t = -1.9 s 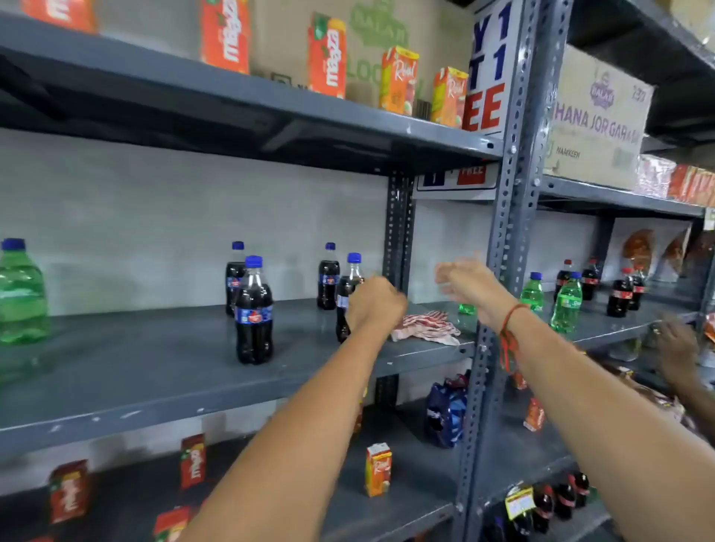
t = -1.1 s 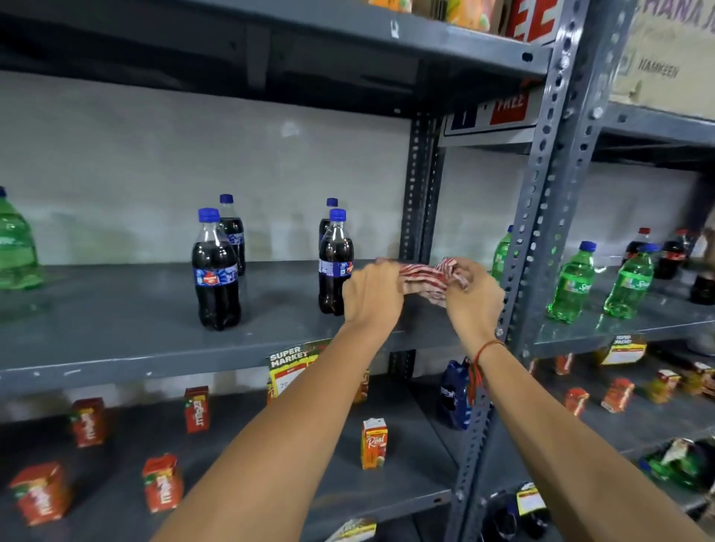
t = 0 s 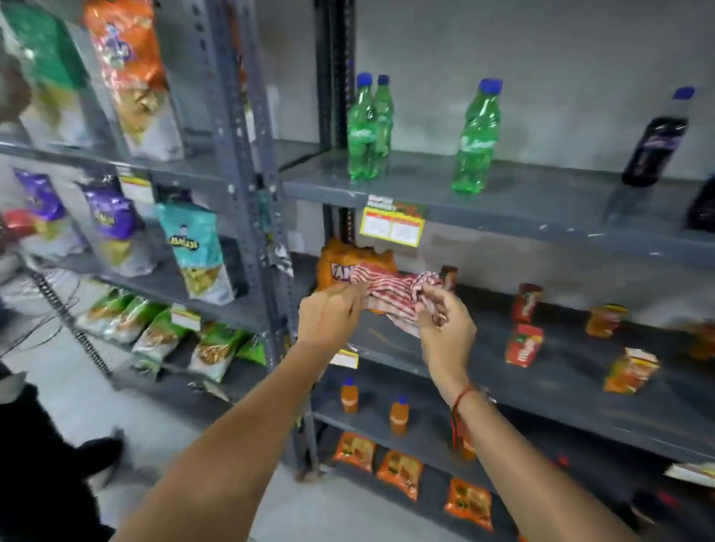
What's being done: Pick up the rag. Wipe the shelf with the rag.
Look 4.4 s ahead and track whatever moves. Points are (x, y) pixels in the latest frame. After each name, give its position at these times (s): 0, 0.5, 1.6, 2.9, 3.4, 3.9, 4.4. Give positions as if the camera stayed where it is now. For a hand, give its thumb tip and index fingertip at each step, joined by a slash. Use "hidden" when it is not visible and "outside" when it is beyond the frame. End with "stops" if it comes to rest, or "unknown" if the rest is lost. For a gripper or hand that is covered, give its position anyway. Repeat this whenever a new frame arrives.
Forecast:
red and white striped rag: (393, 294) (367, 327) (415, 345) (517, 394) (532, 390) (564, 398) (594, 410)
left hand: (361, 293)/(364, 287) (343, 329)/(347, 332) (346, 325)/(340, 309) (411, 358)/(406, 337) (461, 360)/(456, 342) (477, 365)/(469, 346) (519, 383)/(498, 359)
right hand: (423, 311)/(423, 290) (387, 341)/(389, 325) (399, 365)/(384, 338) (501, 379)/(504, 372) (514, 396)/(499, 367) (551, 400)/(529, 376) (571, 418)/(558, 386)

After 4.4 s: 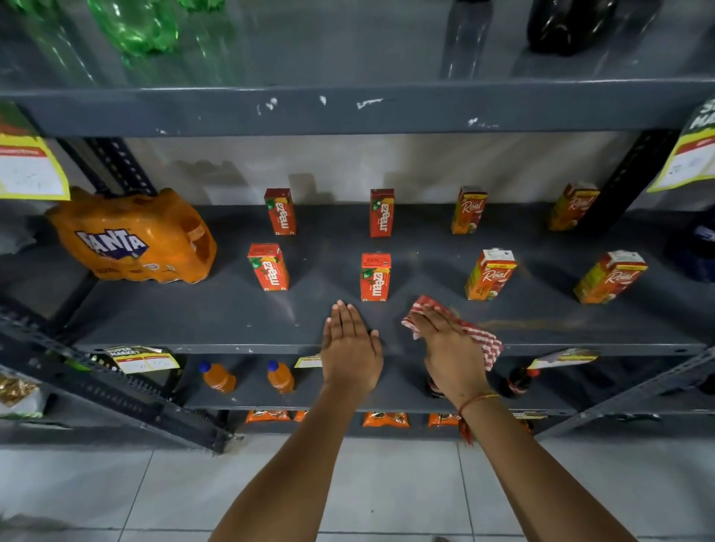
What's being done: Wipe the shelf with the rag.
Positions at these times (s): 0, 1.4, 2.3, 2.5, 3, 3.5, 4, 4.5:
red and white striped rag: (456, 332) (582, 349) (666, 375) (662, 337) (632, 267) (601, 246) (613, 250) (640, 295)
left hand: (372, 329)/(348, 303) (375, 332)/(349, 310) (377, 330)/(349, 313) (377, 330)/(349, 313) (370, 334)/(343, 315) (369, 340)/(344, 317) (373, 333)/(346, 312) (378, 331)/(350, 310)
right hand: (434, 349)/(418, 314) (564, 343)/(541, 326) (668, 356)/(645, 335) (684, 329)/(664, 308) (634, 255)/(634, 237) (583, 224)/(580, 214) (593, 248)/(590, 224) (633, 284)/(618, 275)

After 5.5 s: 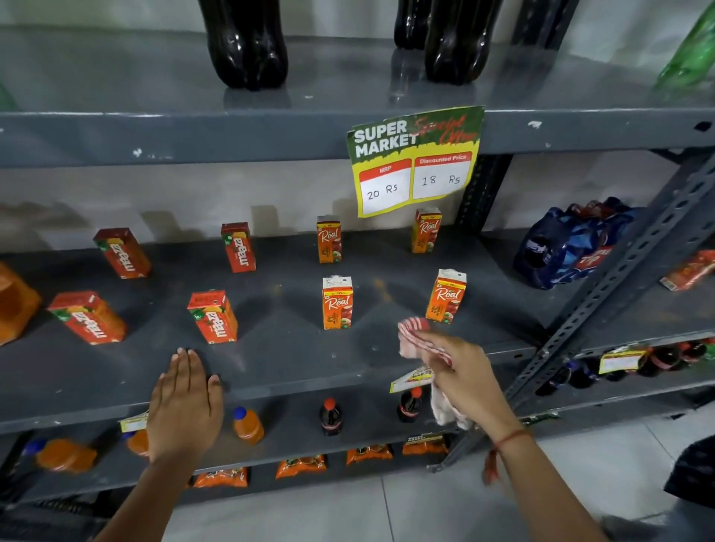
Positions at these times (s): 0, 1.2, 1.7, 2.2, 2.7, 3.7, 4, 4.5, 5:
red and white striped rag: (429, 358) (382, 292) (386, 400) (289, 321) (312, 282) (313, 362) (297, 453) (211, 334) (250, 283)
left hand: (210, 378)/(188, 356) (211, 378)/(191, 360) (209, 378)/(187, 354) (208, 378)/(191, 359) (211, 381)/(196, 359) (199, 376)/(187, 349) (169, 377)/(163, 351) (47, 378)/(33, 353) (45, 373)/(40, 345)
right hand: (433, 356)/(412, 329) (383, 298)/(364, 269) (376, 400)/(360, 392) (277, 324)/(256, 287) (272, 267)/(271, 245) (265, 373)/(240, 337) (233, 460)/(196, 436) (146, 341)/(129, 306) (172, 311)/(174, 269)

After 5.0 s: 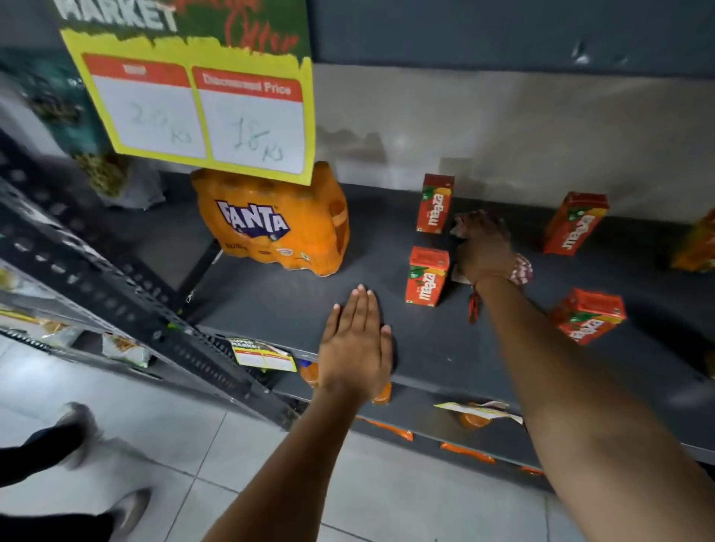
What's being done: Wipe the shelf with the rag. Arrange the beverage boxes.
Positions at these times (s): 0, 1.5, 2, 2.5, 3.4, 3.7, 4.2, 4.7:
red and white striped rag: (492, 255) (587, 451) (398, 332) (374, 321) (364, 325) stops
left hand: (383, 325)/(368, 290) (385, 326)/(368, 292) (336, 332)/(321, 299) (313, 336)/(310, 308) outside outside outside outside
right hand: (454, 278)/(459, 229) (586, 453)/(562, 444) (415, 362)/(358, 338) (364, 353)/(339, 324) outside outside outside outside

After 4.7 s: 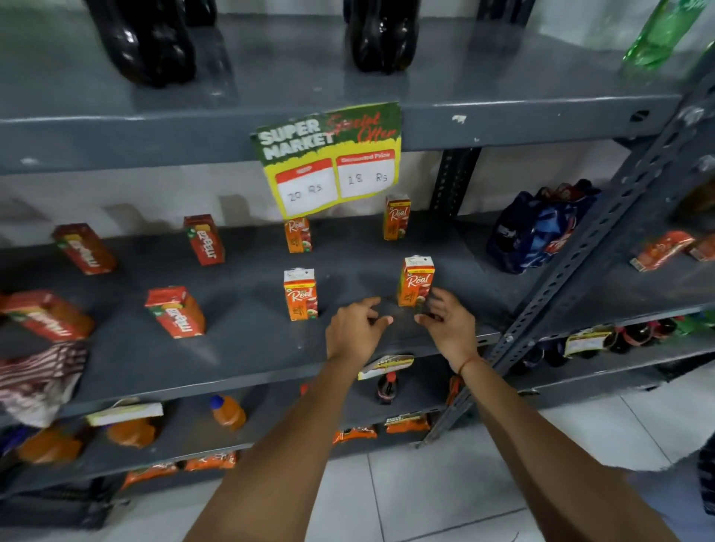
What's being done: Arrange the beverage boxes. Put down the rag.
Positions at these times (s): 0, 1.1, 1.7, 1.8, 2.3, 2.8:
red and white striped rag: (39, 380) (68, 369) (86, 373) (82, 369) (215, 248) (536, 45)
left hand: (392, 315)/(380, 297) outside outside outside (25, 354)/(38, 341) (484, 33)/(486, 36)
right hand: (414, 319)/(428, 293) (33, 383)/(59, 406) (29, 385)/(58, 393) (17, 398)/(44, 407) (104, 314)/(143, 325) outside/(664, 48)

